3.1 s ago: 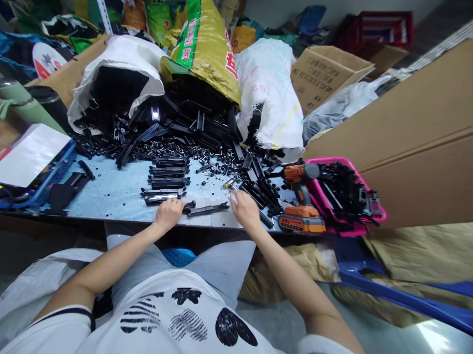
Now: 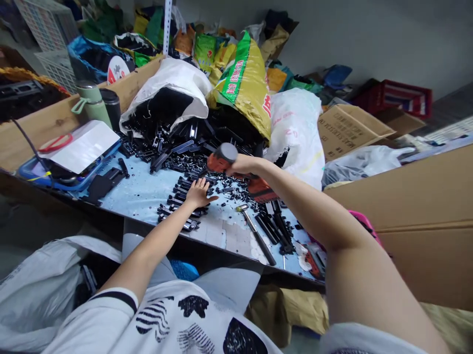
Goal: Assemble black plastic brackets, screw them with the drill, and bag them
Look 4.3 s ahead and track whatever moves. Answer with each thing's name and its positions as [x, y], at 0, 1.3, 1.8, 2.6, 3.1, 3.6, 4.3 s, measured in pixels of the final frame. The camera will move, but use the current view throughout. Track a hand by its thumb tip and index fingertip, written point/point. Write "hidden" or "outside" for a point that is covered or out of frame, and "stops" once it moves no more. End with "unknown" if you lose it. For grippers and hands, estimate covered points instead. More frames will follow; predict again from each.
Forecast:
orange cordless drill: [242, 170] [201, 175] [199, 175] [189, 194] [178, 199] [244, 174] [245, 178]
left hand: [217, 196]/[208, 182] [208, 217]/[198, 198] [208, 218]/[200, 199] [206, 221]/[198, 204] [203, 226]/[197, 206] [194, 230]/[192, 207] [191, 229]/[194, 209]
right hand: [228, 176]/[229, 173] [197, 186]/[198, 184] [195, 186]/[195, 185] [186, 203]/[188, 199] [173, 213]/[172, 208] [230, 177]/[232, 175] [231, 186]/[233, 183]

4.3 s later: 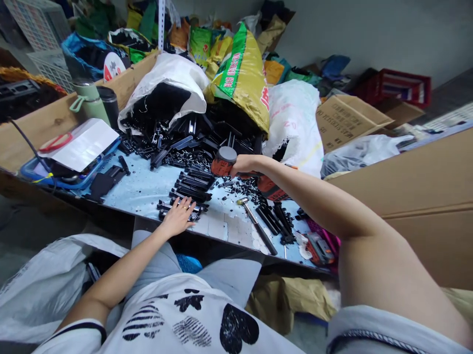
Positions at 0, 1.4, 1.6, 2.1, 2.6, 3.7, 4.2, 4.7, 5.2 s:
orange cordless drill: [246, 169] [236, 210] [231, 214] [337, 250] [331, 251] [318, 253] stops
bunch of assembled black brackets: [189, 192] [189, 192] [189, 192] [189, 192] [189, 192] [175, 212] [103, 267] hidden hidden
left hand: [194, 223]/[196, 204] [192, 221]/[192, 203] [191, 221]/[192, 205] [194, 220]/[193, 202] [176, 213]/[172, 206] [167, 227]/[167, 225] [105, 277]/[111, 266] [121, 232]/[109, 224] [144, 132]/[129, 131]
right hand: [232, 178]/[234, 175] [224, 210]/[222, 206] [218, 217]/[218, 214] [276, 226]/[274, 220] unknown

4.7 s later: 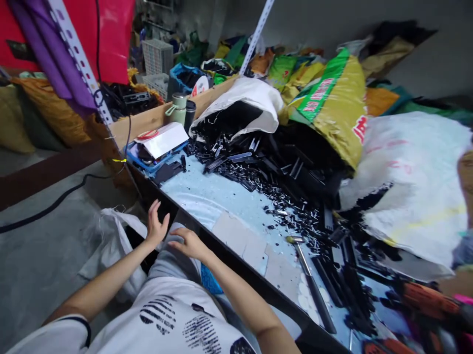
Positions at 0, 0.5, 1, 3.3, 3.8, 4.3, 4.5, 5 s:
wide black plastic channel: hidden hidden hidden hidden hidden hidden [311, 168] [308, 183]
small black plastic clip: hidden hidden hidden [236, 230] [237, 230] [249, 219] [246, 201] [243, 218]
left hand: [167, 214]/[160, 204] [208, 138]/[196, 135] [212, 138]/[201, 139] [235, 230]/[232, 229] [236, 231]/[234, 228] [248, 222]/[247, 219] [248, 205]/[246, 203] [242, 220]/[243, 217]
right hand: [169, 244]/[167, 235] [261, 255]/[262, 251] unknown

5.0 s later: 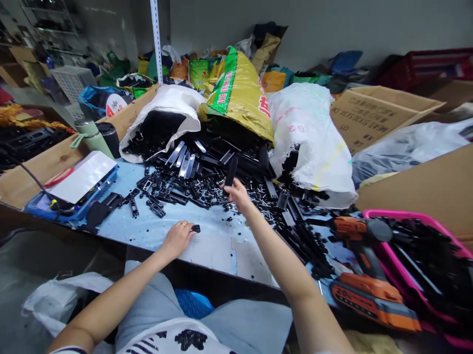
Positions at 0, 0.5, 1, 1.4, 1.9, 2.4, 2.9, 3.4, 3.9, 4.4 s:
wide black plastic channel: [231, 172] [235, 255] [232, 260] [240, 260] [235, 250] [221, 246] [219, 246] [208, 245] stops
narrow black plastic strip: hidden hidden hidden hidden hidden hidden [319, 201] [290, 250] [246, 269] [247, 265]
small black plastic clip: [195, 228] [192, 232] [211, 237] [217, 239] [219, 237] hidden hidden hidden hidden hidden
left hand: [194, 231]/[195, 226] [193, 237]/[195, 229] [213, 244]/[213, 231] [218, 247]/[222, 235] [218, 245]/[225, 233] [208, 242]/[214, 229] [214, 242]/[219, 228] [231, 256]/[235, 243] [225, 269]/[226, 246] [223, 261]/[223, 246]
right hand: [223, 186]/[226, 179] [236, 264]/[243, 244] [225, 245]/[220, 227] [229, 246]/[224, 226] [221, 252]/[221, 229] [255, 216]/[253, 205] [304, 205]/[304, 201] [250, 246]/[249, 239] [232, 268]/[237, 263] [235, 263]/[239, 257]

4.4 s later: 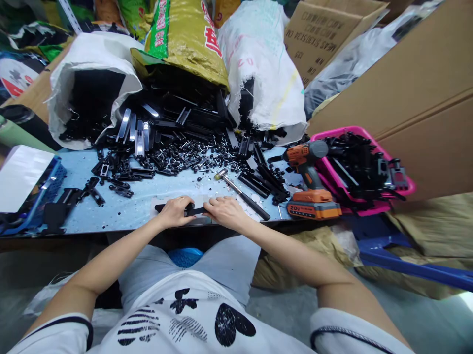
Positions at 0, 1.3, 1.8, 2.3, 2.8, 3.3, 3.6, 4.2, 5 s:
wide black plastic channel: [166, 207] [177, 208] [180, 207] [180, 208] [187, 207] [191, 205] [187, 220] [173, 193] [173, 202]
narrow black plastic strip: [200, 210] [197, 216] [197, 216] [197, 216] [207, 212] [204, 212] [201, 224] [195, 211] [220, 204]
small black plastic clip: hidden [171, 220] [171, 220] [171, 220] hidden hidden hidden hidden [169, 210]
left hand: [196, 217]/[194, 204] [162, 199]/[164, 204] [166, 202]/[166, 199] [175, 214]/[172, 207] [187, 217]/[186, 201] [192, 216]/[187, 203] [184, 216]/[176, 216] [178, 196]/[171, 191] [173, 211]/[171, 208]
right hand: [205, 214]/[209, 209] [205, 181]/[202, 178] [202, 201]/[202, 203] [199, 202]/[199, 204] [201, 212]/[196, 204] [205, 215]/[207, 204] [204, 225]/[216, 215] [197, 211]/[210, 211] [167, 199]/[172, 199]

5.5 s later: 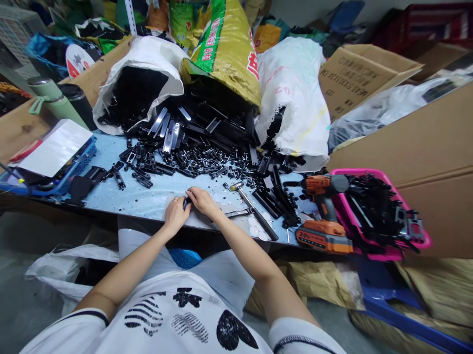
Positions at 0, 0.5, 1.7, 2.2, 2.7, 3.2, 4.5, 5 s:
wide black plastic channel: [191, 200] [192, 197] [201, 204] [201, 204] [201, 204] [201, 204] [190, 199] [190, 201]
small black plastic clip: [186, 204] [182, 207] [174, 202] hidden hidden hidden hidden hidden
left hand: [188, 204]/[187, 200] [176, 197]/[173, 192] [174, 209]/[177, 208] [209, 219]/[210, 215] [209, 224]/[209, 222] [188, 207]/[174, 198] [190, 209]/[186, 204] [190, 207]/[186, 203]
right hand: [188, 193]/[187, 195] [185, 196]/[189, 195] [177, 199]/[173, 202] [418, 238]/[421, 235] [400, 237]/[427, 243] [239, 188]/[240, 185] [185, 197]/[188, 197] [189, 196]/[194, 197]

